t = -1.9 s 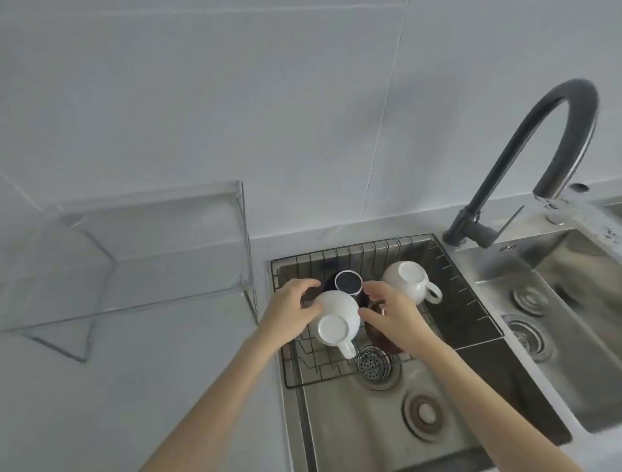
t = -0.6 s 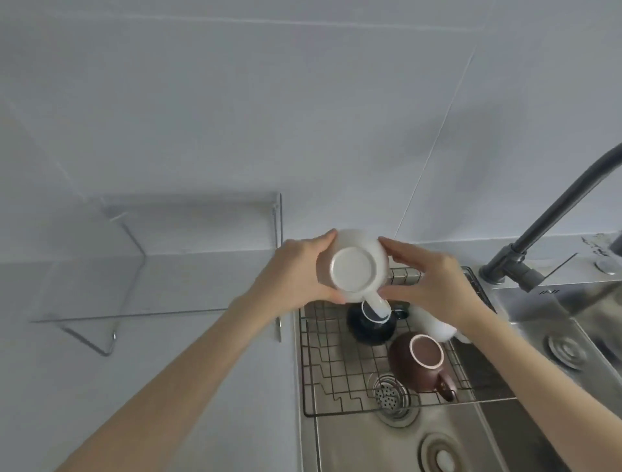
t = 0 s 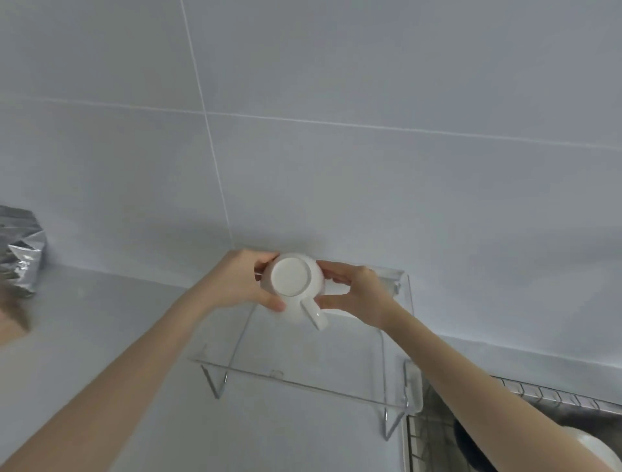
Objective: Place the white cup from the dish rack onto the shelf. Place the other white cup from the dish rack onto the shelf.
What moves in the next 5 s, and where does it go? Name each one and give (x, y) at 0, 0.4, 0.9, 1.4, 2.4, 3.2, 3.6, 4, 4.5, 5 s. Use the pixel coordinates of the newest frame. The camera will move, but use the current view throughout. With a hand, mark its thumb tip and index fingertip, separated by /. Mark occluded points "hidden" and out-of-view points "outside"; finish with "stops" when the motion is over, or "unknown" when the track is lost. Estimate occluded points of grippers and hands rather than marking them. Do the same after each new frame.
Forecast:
white ceramic cup: (293, 286) (268, 280) (264, 273) (268, 273) (262, 271) stops
white ceramic cup: (593, 450) (593, 450) (593, 450) (593, 450) (593, 450) (601, 457) (606, 385) (445, 285) (371, 285) (366, 289)
left hand: (284, 313)/(295, 266) (261, 298)/(271, 260) (256, 284)/(262, 254) (257, 278)/(254, 258) outside/(560, 422) (603, 471)/(578, 419) (616, 395)/(586, 346) (453, 298)/(428, 266) (376, 291)/(367, 279) (369, 297)/(366, 279)
right hand: (310, 305)/(311, 266) (282, 291)/(283, 260) (279, 281)/(276, 265) (291, 277)/(288, 259) outside outside/(618, 442) (598, 408)/outside (438, 309)/(459, 285) (365, 298)/(383, 286) (360, 302)/(376, 281)

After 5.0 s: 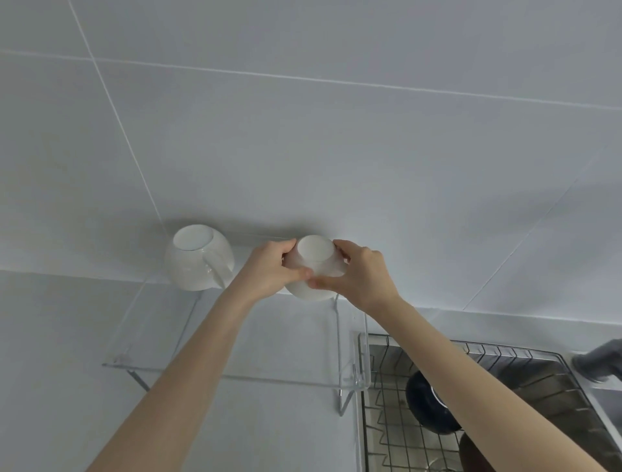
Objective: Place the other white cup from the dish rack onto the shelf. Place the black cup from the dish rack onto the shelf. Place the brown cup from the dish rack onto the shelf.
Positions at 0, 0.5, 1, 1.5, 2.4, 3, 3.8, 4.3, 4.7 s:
black ceramic cup: (433, 402) (433, 402) (438, 397) (459, 376) (193, 308) (188, 313) (175, 303) stops
brown ceramic cup: (473, 455) (473, 455) (473, 455) (473, 455) (473, 455) (473, 455) (473, 455) (504, 468) (502, 466)
left hand: (314, 275)/(312, 256) (466, 365)/(446, 310) (457, 426)/(437, 382) (480, 406)/(451, 351) (160, 354)/(162, 293) (157, 356)/(152, 311) (374, 391)/(358, 314) outside/(484, 420) outside/(490, 426)
right hand: (306, 282)/(324, 257) (484, 321)/(475, 304) (461, 427)/(455, 375) (492, 414)/(472, 351) (183, 344)/(197, 291) (171, 345)/(179, 301) (436, 315)/(423, 296) outside/(529, 447) outside/(518, 445)

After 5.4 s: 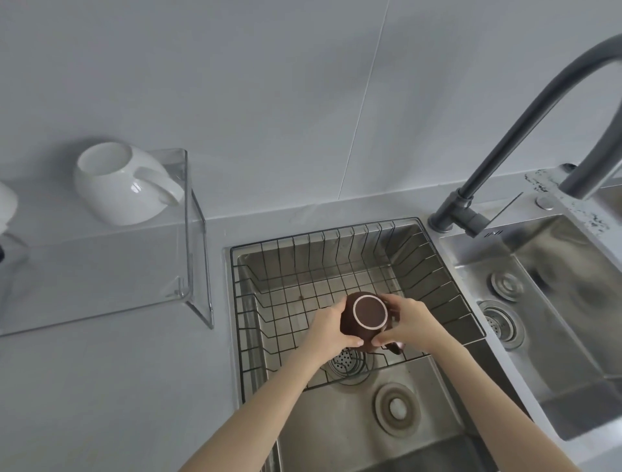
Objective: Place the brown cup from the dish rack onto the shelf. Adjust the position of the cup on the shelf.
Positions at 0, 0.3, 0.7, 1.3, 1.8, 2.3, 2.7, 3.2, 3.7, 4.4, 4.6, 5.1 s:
white ceramic cup: (5, 206) (5, 206) (5, 206) (5, 206) (5, 206) (5, 206) (5, 206) (5, 206) (5, 206) (5, 206) (5, 206) outside
white ceramic cup: (121, 183) (121, 183) (121, 183) (121, 183) (121, 183) (121, 183) (121, 183) (121, 183) (118, 180) (115, 182) (110, 182) (107, 182)
brown ceramic cup: (366, 319) (363, 310) (259, 227) (69, 257) (92, 260) (82, 264) (99, 262) (90, 266) stops
left hand: (366, 346)/(350, 296) (362, 338)/(342, 286) (268, 267)/(226, 194) (59, 296)/(51, 244) (80, 290)/(65, 251) outside/(43, 229) outside/(42, 231) outside/(35, 237) (12, 157)/(77, 165) outside/(73, 181) outside/(69, 175) outside
right hand: (376, 348)/(374, 304) (373, 342)/(370, 291) (279, 265)/(275, 188) (86, 278)/(79, 218) (101, 278)/(110, 216) unknown

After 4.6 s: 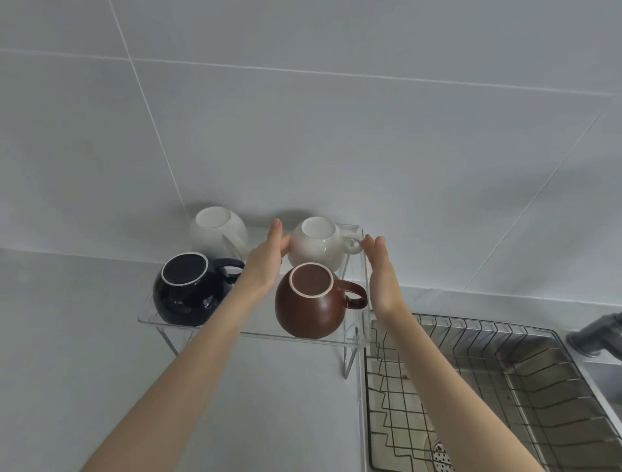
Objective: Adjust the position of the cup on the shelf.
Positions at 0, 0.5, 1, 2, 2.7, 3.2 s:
left hand: (277, 220)/(295, 232) (186, 181)/(213, 202) (172, 192)/(208, 212) (124, 274)/(160, 266) (122, 256)/(170, 255) (195, 251)/(192, 270)
right hand: (378, 235)/(362, 230) (260, 217)/(246, 242) (267, 210)/(256, 233) (256, 253)/(243, 252) (244, 275)/(237, 277) (241, 249)/(234, 254)

